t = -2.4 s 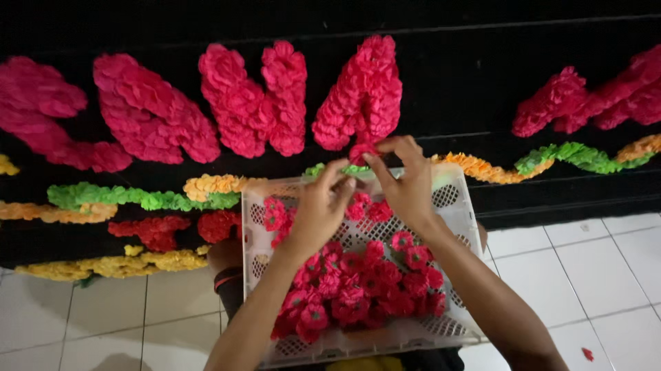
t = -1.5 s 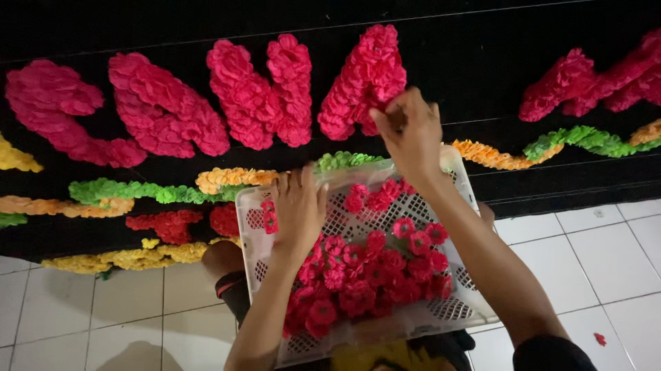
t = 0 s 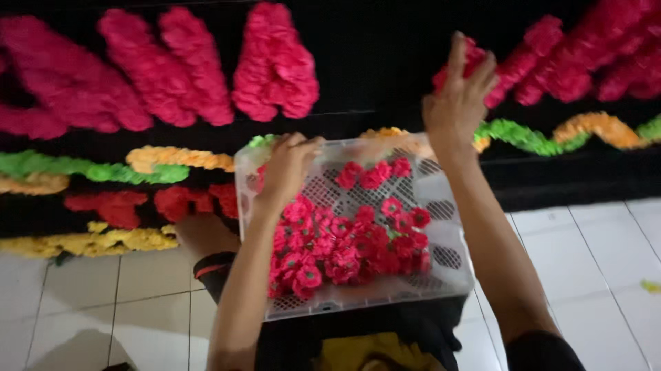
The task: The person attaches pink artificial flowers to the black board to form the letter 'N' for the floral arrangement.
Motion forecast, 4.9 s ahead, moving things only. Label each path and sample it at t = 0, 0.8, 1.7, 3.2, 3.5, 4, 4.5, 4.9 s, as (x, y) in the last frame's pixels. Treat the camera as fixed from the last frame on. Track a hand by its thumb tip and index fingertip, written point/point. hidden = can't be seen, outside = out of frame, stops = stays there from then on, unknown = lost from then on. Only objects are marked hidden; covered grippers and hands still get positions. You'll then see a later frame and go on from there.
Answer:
bunch of pink flowers: (460, 67) (420, 128) (339, 164) (307, 156) (297, 160) (304, 156) (311, 157) (314, 155)
pink artificial flower: hidden hidden (369, 170) (342, 106) (342, 106) hidden hidden hidden
pink artificial flower: hidden hidden hidden hidden (350, 141) (342, 106) (342, 100) (338, 98)
left hand: (317, 152)/(326, 141) (351, 169)/(343, 134) (357, 173)/(346, 152) (323, 156)/(314, 150) (309, 151)/(302, 146) (314, 159)/(315, 149) (317, 159)/(319, 147) (320, 159)/(315, 148)
right hand: (432, 100)/(463, 34) (407, 136)/(417, 120) (367, 171)/(370, 171) (332, 130)/(346, 121) (344, 143)/(351, 137) (344, 104)/(348, 102) (347, 97)/(349, 98) (341, 90)/(348, 92)

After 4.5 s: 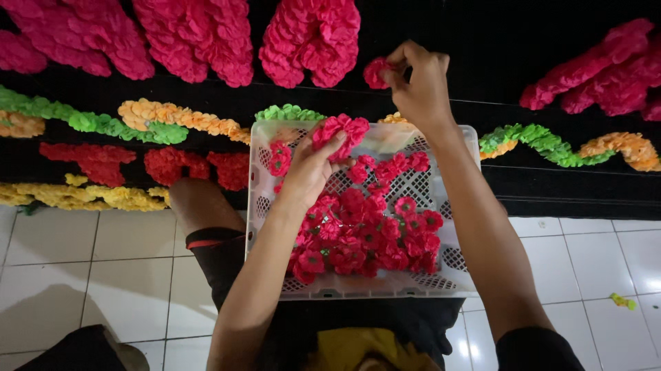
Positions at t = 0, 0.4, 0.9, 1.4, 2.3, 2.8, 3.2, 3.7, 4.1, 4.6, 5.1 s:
bunch of pink flowers: (340, 135) (342, 134) (319, 129) (329, 132) hidden hidden (369, 119) hidden hidden hidden hidden
pink artificial flower: hidden hidden (367, 124) (374, 75) (377, 64) hidden hidden hidden hidden hidden hidden
pink artificial flower: hidden hidden hidden hidden (389, 83) (383, 64) (386, 59) (386, 59) hidden hidden hidden
pink artificial flower: hidden hidden hidden hidden hidden hidden hidden (406, 65) (394, 45) (392, 44) hidden
pink artificial flower: hidden hidden hidden hidden hidden hidden hidden (352, 128) (347, 120) (384, 88) (390, 51)
left hand: (344, 138)/(344, 124) (346, 138)/(339, 124) (325, 122)/(318, 114) (334, 130)/(327, 120) (357, 116)/(376, 83) (353, 112)/(377, 78) (377, 124)/(370, 75) (356, 125)/(350, 93) (353, 126)/(344, 94) (372, 103)/(385, 64) (362, 107)/(371, 65)
right hand: (384, 71)/(387, 72) (379, 62)/(387, 66) (365, 131)/(371, 119) (371, 68)/(379, 62) (387, 91)/(397, 89) (385, 58)/(394, 57) (385, 60)/(411, 60) (392, 71)/(401, 62) (391, 41)/(402, 42) (387, 91)/(388, 90) (399, 47)/(406, 51)

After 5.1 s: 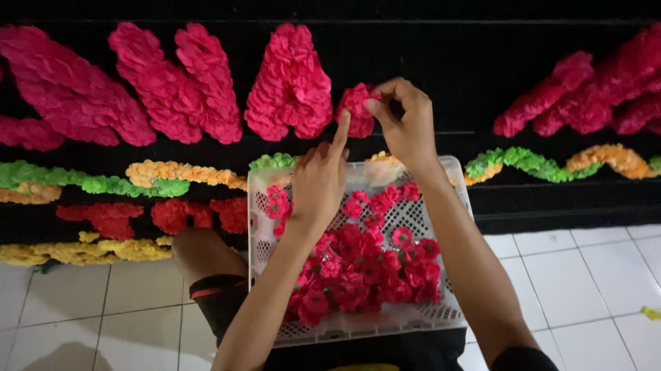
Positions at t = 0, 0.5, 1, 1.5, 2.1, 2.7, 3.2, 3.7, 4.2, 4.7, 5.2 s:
bunch of pink flowers: (534, 100) (534, 100) (528, 117) (360, 158) (328, 162) (347, 145) (352, 153) (315, 151) (330, 163) (337, 160) (323, 157)
pink artificial flower: hidden hidden hidden hidden hidden hidden (399, 157) (374, 144) (360, 95) (362, 87) (363, 87)
left hand: (343, 151)/(344, 116) (357, 143)/(356, 100) (428, 200)/(430, 170) (373, 163)/(361, 145) (334, 170)/(327, 154) (353, 163)/(362, 111) (356, 159)/(350, 132) (326, 153)/(317, 146) (335, 166)/(335, 158) (344, 163)/(344, 157) (342, 147)/(339, 140)
right hand: (366, 99)/(373, 101) (518, 107)/(520, 101) (536, 120)/(544, 117) (376, 152)/(382, 145) (375, 89)/(376, 85) (384, 117)/(389, 105) (399, 160)/(398, 143) (371, 152)/(380, 138) (359, 94)/(365, 92) (365, 83)/(371, 86) (366, 127)/(377, 125)

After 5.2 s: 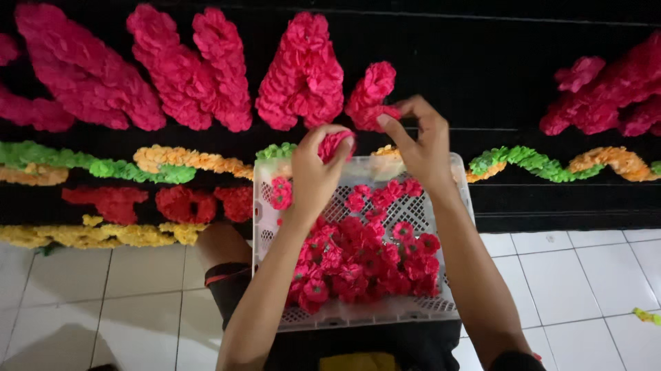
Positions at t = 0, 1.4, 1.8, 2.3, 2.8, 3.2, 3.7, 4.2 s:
bunch of pink flowers: (335, 146) (356, 140) (354, 144) (327, 134) (333, 137) (346, 128) (352, 118) (296, 116)
pink artificial flower: (383, 116) (387, 69) (390, 74) hidden hidden hidden hidden hidden
pink artificial flower: hidden hidden hidden (367, 53) (367, 36) stops
left hand: (354, 137)/(351, 130) (370, 142)/(353, 113) (367, 144)/(362, 129) (331, 139)/(323, 125) (337, 141)/(333, 119) (346, 126)/(340, 114) (343, 125)/(335, 111) (296, 122)/(287, 116)
right hand: (379, 118)/(390, 116) (395, 75)/(401, 82) (371, 142)/(374, 136) (371, 53)/(378, 55) (369, 35)/(392, 50) (362, 130)/(370, 128) (362, 136)/(368, 119) (357, 160)/(360, 150)

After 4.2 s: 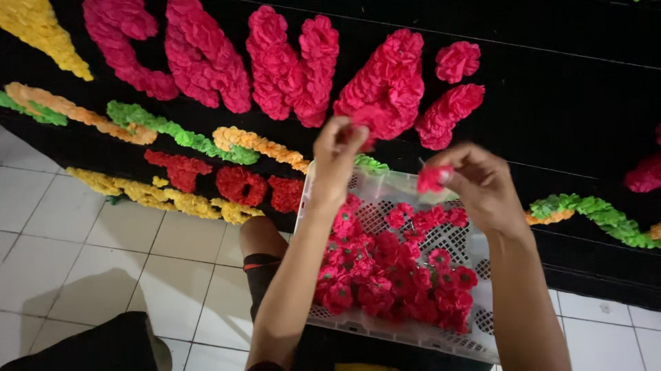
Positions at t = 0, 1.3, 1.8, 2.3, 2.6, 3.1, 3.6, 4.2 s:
bunch of pink flowers: (367, 124) (412, 132) (413, 138) hidden hidden hidden hidden hidden
pink artificial flower: (434, 178) (486, 104) (481, 62) (493, 65) (493, 65) hidden hidden hidden
pink artificial flower: hidden hidden hidden (491, 115) (491, 83) (493, 67) stops
pink artificial flower: outside outside outside outside outside outside outside (464, 155)
left hand: (366, 129)/(359, 123) (398, 137)/(414, 121) (407, 140)/(408, 126) (445, 119)/(475, 86) (437, 111)/(456, 81) (434, 108)/(451, 72) (451, 118)/(461, 81) (392, 295)/(406, 273)
right hand: (421, 175)/(425, 165) (484, 107)/(489, 100) (480, 59)/(491, 74) (483, 117)/(497, 112) (496, 86)/(501, 83) (491, 62)/(502, 76) outside/(648, 138) (452, 158)/(466, 155)

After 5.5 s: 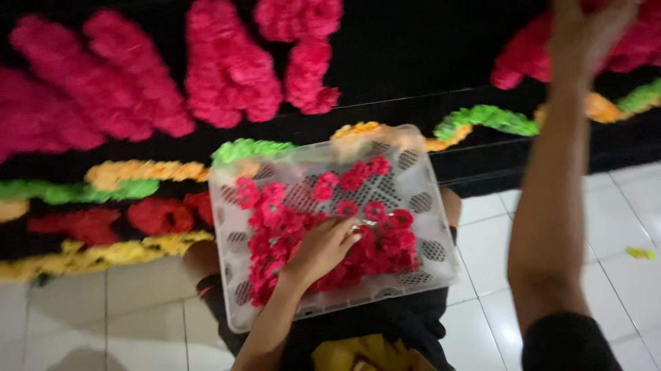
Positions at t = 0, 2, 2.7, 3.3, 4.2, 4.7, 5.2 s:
bunch of pink flowers: hidden (327, 192) (306, 155) (313, 150) (306, 153) (320, 153) (311, 138)
left hand: (359, 238)/(363, 223) (333, 199)/(338, 188) (323, 157)/(314, 138) (325, 157)/(312, 130) (312, 156)/(300, 139) (320, 155)/(310, 139) (313, 149)/(303, 134)

